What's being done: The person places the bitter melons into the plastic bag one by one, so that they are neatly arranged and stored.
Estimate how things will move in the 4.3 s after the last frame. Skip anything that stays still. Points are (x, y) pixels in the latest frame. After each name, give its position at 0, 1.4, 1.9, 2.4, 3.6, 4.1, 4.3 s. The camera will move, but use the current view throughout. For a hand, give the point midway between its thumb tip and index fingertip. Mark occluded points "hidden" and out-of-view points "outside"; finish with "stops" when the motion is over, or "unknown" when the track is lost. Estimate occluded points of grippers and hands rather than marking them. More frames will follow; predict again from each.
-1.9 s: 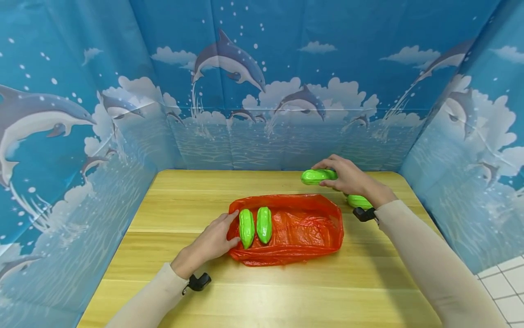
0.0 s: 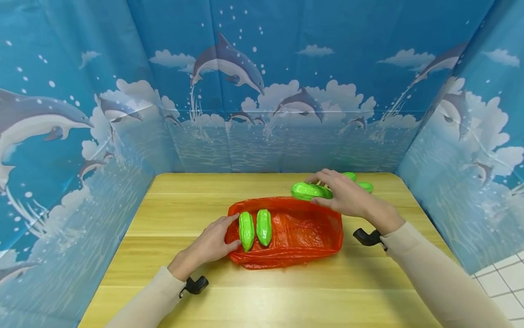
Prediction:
green bitter melon: (311, 191) (291, 211) (284, 222) (280, 226) stops
right hand: (317, 193) (293, 200) (289, 209) (286, 214) (303, 204) (333, 191) (340, 190)

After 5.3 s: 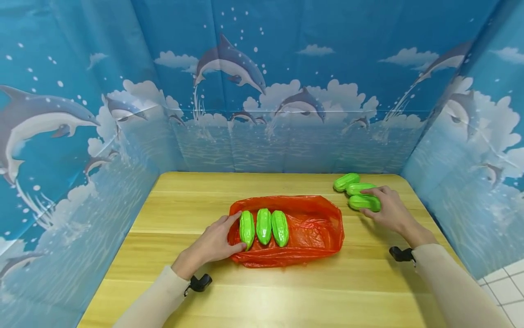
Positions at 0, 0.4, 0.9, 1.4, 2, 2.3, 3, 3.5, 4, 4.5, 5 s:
green bitter melon: (365, 203) (365, 203) (365, 204) (364, 207) (361, 205) (358, 202) (350, 194) (342, 194) (337, 200) (330, 203) (326, 209)
right hand: (368, 202) (368, 203) (369, 205) (368, 208) (362, 206) (360, 203) (353, 195) (345, 192) (339, 194) (332, 195) (328, 198)

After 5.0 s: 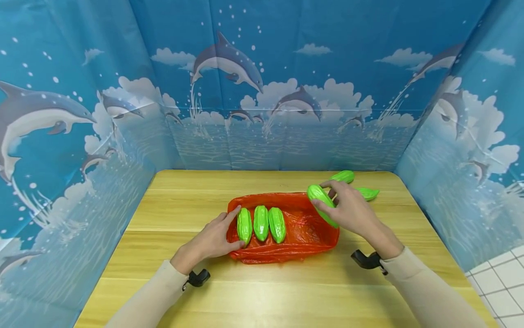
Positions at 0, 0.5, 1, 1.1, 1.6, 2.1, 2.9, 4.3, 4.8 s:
green bitter melon: (323, 205) (317, 207) (312, 208) (311, 208) (307, 210) (303, 213) (297, 217) (293, 224) (293, 224)
right hand: (324, 195) (320, 197) (315, 197) (314, 197) (311, 197) (307, 200) (302, 203) (306, 212) (333, 190)

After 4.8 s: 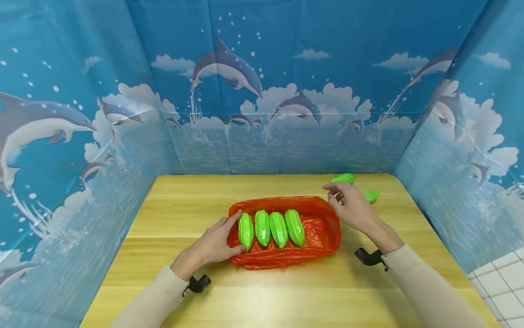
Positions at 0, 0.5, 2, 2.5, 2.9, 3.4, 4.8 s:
green bitter melon: (366, 196) (355, 197) (356, 199) (355, 198) (355, 197) (353, 197) (346, 195)
right hand: (334, 193) (354, 195) (362, 199) (361, 197) (360, 197) (358, 196) (351, 195)

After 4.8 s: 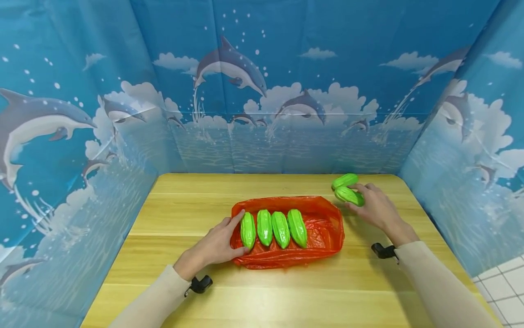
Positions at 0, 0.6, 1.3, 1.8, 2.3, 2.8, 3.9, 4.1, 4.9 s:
green bitter melon: (350, 196) (347, 194) (339, 191) (329, 196) (312, 205) (297, 214) (278, 220) (276, 221) (274, 225)
right hand: (355, 196) (352, 194) (344, 188) (333, 189) (315, 197) (301, 203) (284, 207) stops

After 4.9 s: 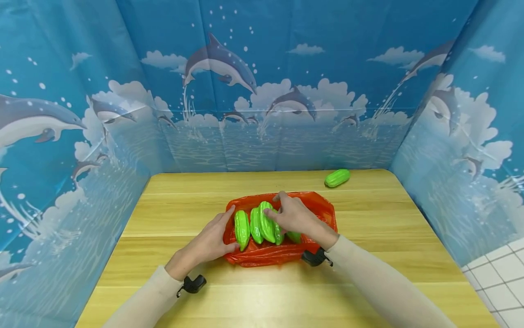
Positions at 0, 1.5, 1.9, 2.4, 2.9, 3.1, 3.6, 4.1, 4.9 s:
right hand: (277, 206) (321, 175) (331, 174) (336, 174) (339, 177) (339, 177) (337, 179) (342, 181) (344, 181)

